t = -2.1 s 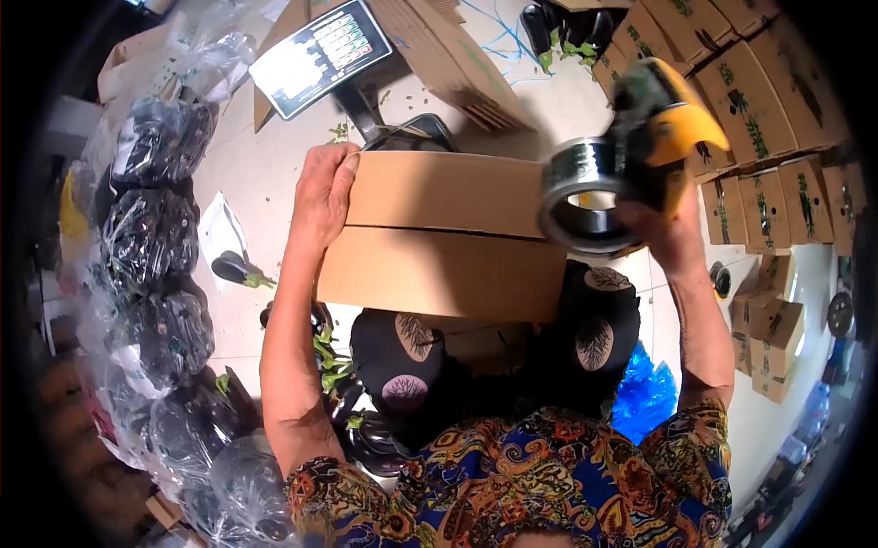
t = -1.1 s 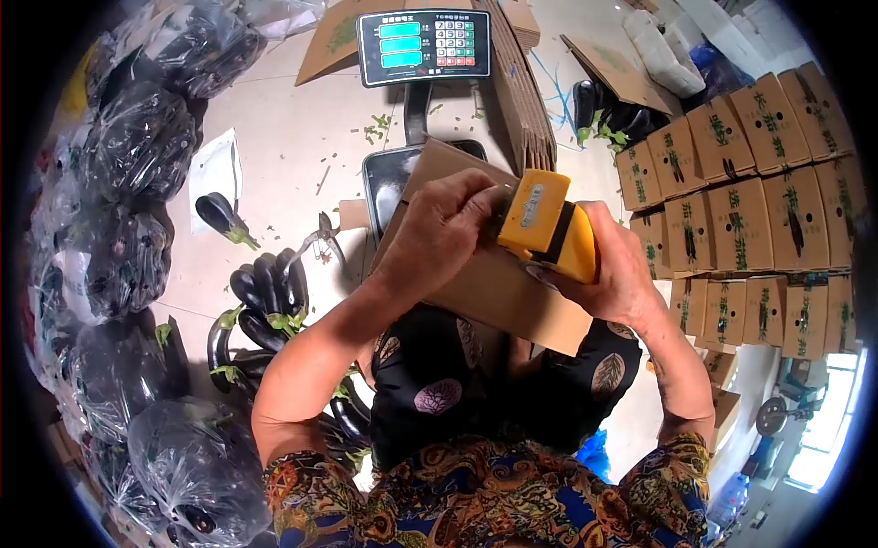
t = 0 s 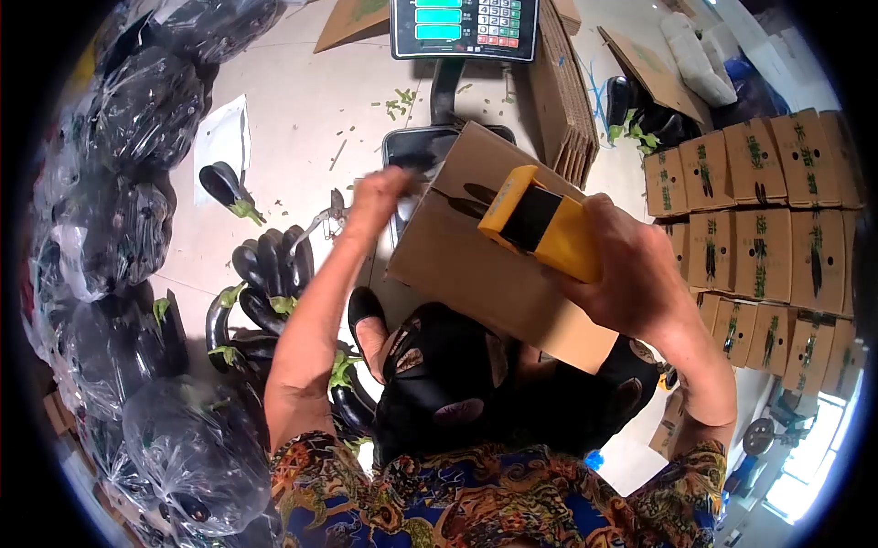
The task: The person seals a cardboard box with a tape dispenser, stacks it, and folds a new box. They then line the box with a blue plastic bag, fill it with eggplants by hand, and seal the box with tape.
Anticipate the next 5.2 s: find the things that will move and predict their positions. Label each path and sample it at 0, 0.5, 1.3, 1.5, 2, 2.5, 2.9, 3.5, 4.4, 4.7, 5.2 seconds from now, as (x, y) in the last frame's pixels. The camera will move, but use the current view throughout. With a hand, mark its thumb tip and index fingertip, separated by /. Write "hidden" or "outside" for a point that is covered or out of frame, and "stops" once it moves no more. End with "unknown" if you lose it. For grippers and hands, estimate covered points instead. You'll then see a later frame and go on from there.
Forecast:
brown cardboard box: (501, 247) (498, 243) (518, 262) (537, 258) (558, 265) (573, 265) (571, 267) (575, 267) (591, 265) (532, 250) (494, 291)
yellow tape dispenser: (540, 223) (563, 231) (506, 209) (577, 255) (601, 302) (570, 295) (575, 319) (585, 333) stops
left hand: (407, 171)/(408, 188) (422, 196)/(420, 191) (495, 151)/(480, 114) (497, 146)/(474, 112) (503, 141)/(479, 105) (518, 144)/(485, 111) (509, 145)/(487, 110) (508, 140)/(487, 106) (510, 138)/(483, 105) (452, 119)/(428, 94) (274, 218)/(288, 213)
right hand: (565, 275)/(589, 222) (555, 275)/(582, 227) (578, 279)/(601, 234) (640, 325)/(661, 285) (656, 351)/(669, 317) (606, 329)/(621, 300) (612, 348)/(626, 329) (602, 308)/(607, 287) (619, 242)/(610, 226) (561, 250)/(541, 249) (640, 283)/(621, 257)

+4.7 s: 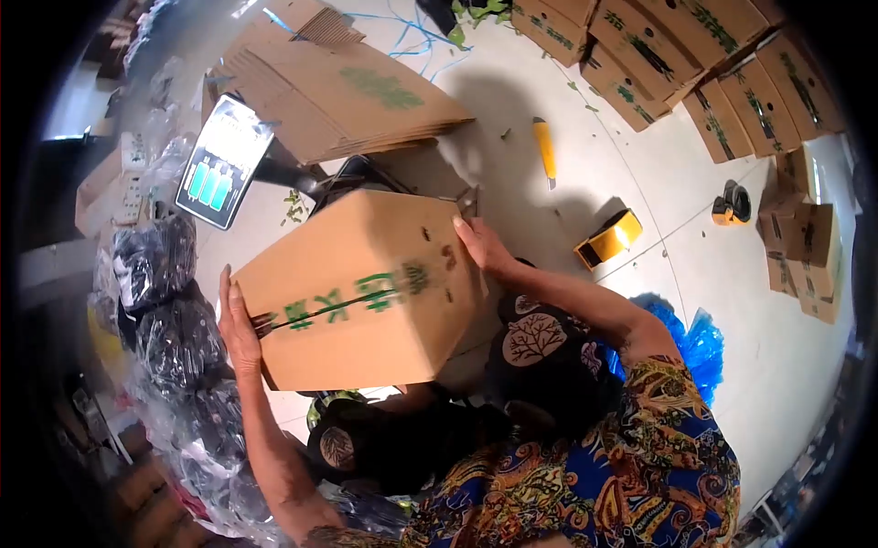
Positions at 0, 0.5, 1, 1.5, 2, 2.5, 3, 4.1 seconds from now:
brown cardboard box: (364, 290) (325, 373) (285, 432) (338, 365) (385, 312) (435, 349) stops
blue plastic bag: hidden hidden hidden hidden hidden hidden (653, 372) (675, 360)
left hand: (232, 288)/(227, 270) (256, 375)/(270, 358) (240, 365)/(250, 328) (295, 350)/(299, 325) (327, 317)/(348, 302) (304, 341)/(292, 322) (343, 356)/(339, 329) (640, 450)/(660, 426)
right hand: (452, 222)/(449, 227) (340, 321)/(333, 297) (395, 421)/(372, 418) (375, 265)/(392, 243) (423, 240)/(418, 237) (534, 246)/(533, 221) (673, 396)/(680, 398) (646, 374)/(644, 374)

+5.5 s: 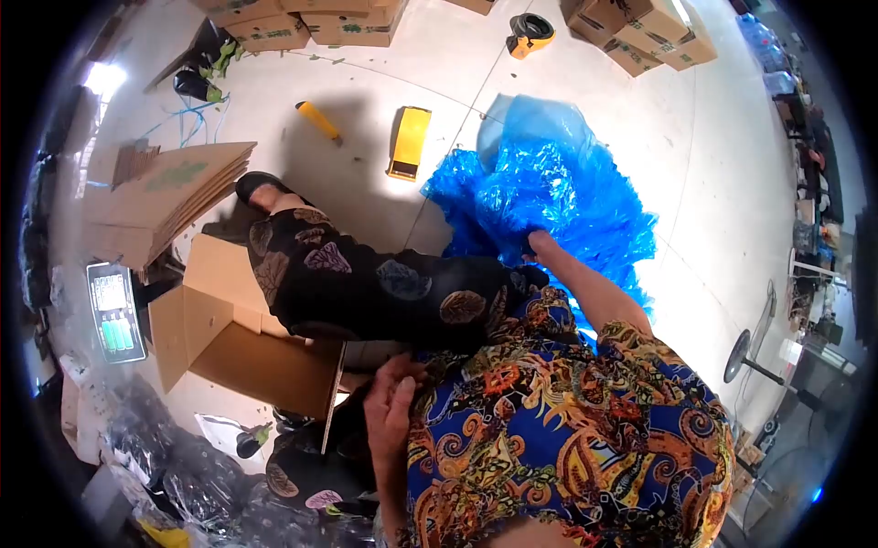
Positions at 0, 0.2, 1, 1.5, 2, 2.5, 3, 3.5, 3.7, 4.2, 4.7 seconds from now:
blue plastic bag: (538, 171) (550, 176) (464, 126) (239, 243) (136, 284) (219, 323) (234, 332) (249, 358) (267, 361) (294, 377) (282, 412)
left hand: (408, 380)/(409, 358) (406, 377)/(403, 357) (397, 380)/(394, 358) (255, 308)/(242, 259) (185, 391)/(157, 367) (241, 379)/(236, 362) (189, 353)/(172, 340) (214, 406)/(213, 395) (229, 368)/(205, 350) (243, 376)/(243, 371) (198, 403)/(203, 401)
right hand: (517, 230)/(522, 232) (529, 231)/(531, 235) (543, 196)/(537, 182) (358, 373)/(303, 350) (211, 404)/(201, 396) (238, 336)/(233, 321) (233, 333)/(232, 323) (319, 416)/(313, 407) (330, 437)/(322, 433) (374, 476)/(369, 465) (249, 431)/(213, 374)

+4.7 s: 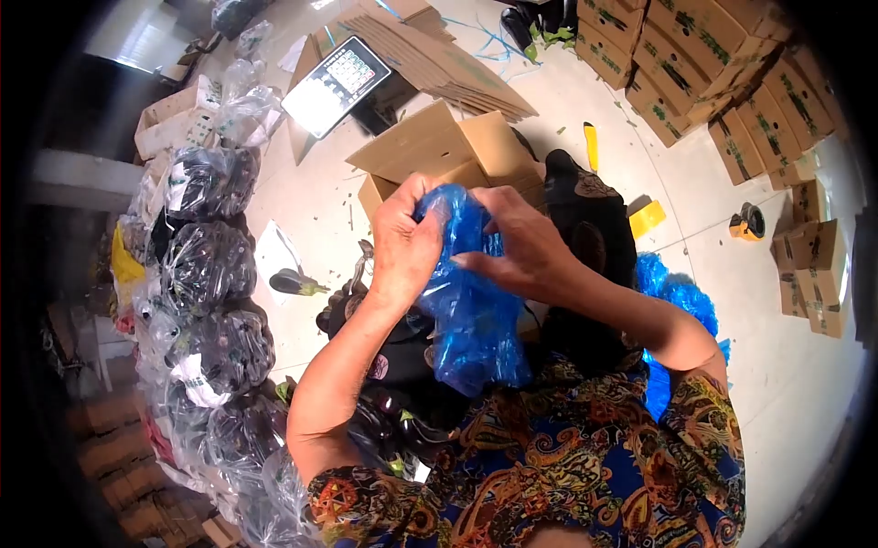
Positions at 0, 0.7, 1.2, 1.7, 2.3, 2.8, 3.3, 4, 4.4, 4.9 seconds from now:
blue plastic bag: (466, 288) (464, 236) (475, 268) (488, 227) (408, 221) (425, 247) (426, 226) (436, 240) (429, 250) (427, 244)
left hand: (444, 198)/(446, 202) (400, 228)/(404, 233) (410, 203)/(427, 212) (407, 232)/(409, 232) (330, 190)/(337, 179) (378, 193)/(379, 182) (367, 196)/(373, 194) (400, 213)/(388, 211) (387, 190)/(393, 197) (323, 173)/(331, 171)
right hand: (461, 265)/(478, 200) (561, 83)/(570, 77) (465, 245)/(492, 151) (560, 95)/(543, 88) (520, 72)/(502, 69) (435, 152)/(450, 192) (457, 127)/(461, 137) (403, 151)/(411, 168) (400, 177)/(412, 183) (511, 294)/(500, 287)

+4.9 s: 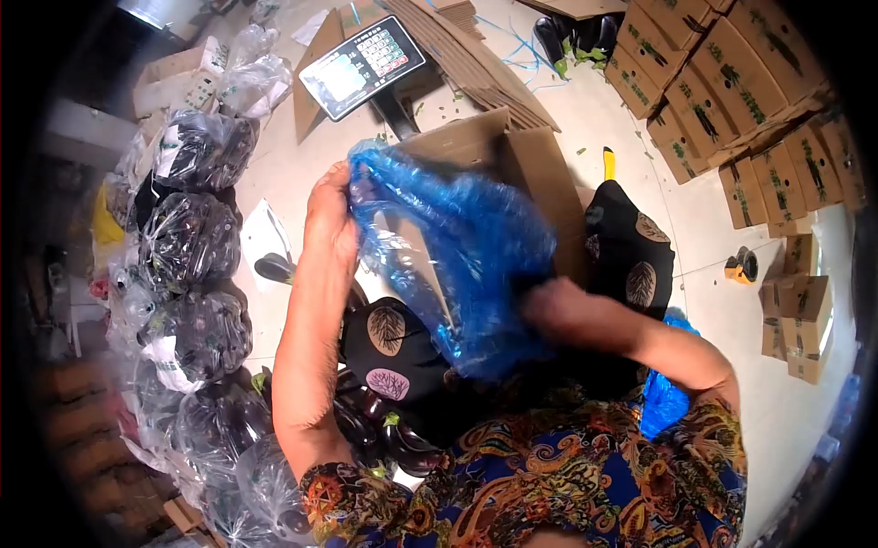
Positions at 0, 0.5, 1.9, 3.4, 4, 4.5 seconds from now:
blue plastic bag: (460, 260) (472, 258) (466, 187) (449, 158) (494, 257) (486, 217)
left hand: (349, 162)/(361, 161) (391, 144)/(396, 150) (397, 215)/(397, 219) (441, 249)/(448, 207) (434, 386)/(409, 374) (409, 254)/(387, 238)
right hand: (535, 321)/(524, 312) (522, 240)/(525, 193) (586, 129)/(585, 134) (574, 170)/(580, 174) (581, 370)/(575, 364) (572, 338)/(563, 320)

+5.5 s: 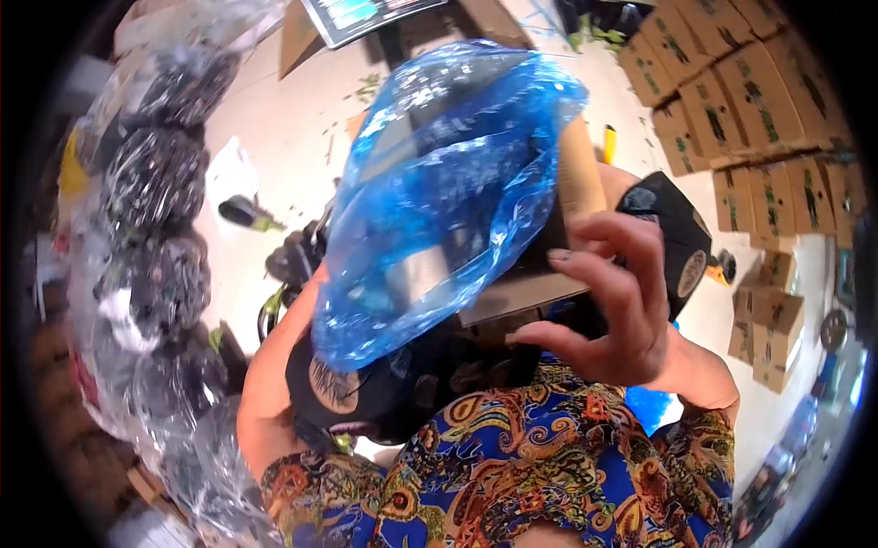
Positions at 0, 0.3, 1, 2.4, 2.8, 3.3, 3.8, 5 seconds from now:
brown cardboard box: (480, 205) (471, 192) (495, 191) (488, 196) (489, 196) (477, 190) (459, 199) (482, 191)
blue plastic bag: (446, 192) (432, 192) (489, 184) (478, 175) (488, 190) (473, 187) (454, 195) (480, 186)
dark purple eggplant: hidden hidden hidden (297, 256) (297, 256) (297, 256) (297, 253) (346, 196)
left hand: (410, 236)/(416, 214) (395, 232)/(400, 211) (395, 227)/(398, 212) (377, 147)/(387, 145) (403, 155)/(410, 141) (388, 162)/(405, 155) (300, 247)/(277, 244) (342, 207)/(312, 178)
right hand: (534, 316)/(546, 257) (424, 321)/(413, 310) (610, 238)/(603, 238) (539, 83)/(539, 79) (557, 76)/(543, 69) (544, 25)/(544, 22) (459, 53)/(467, 47) (457, 73)/(442, 70)

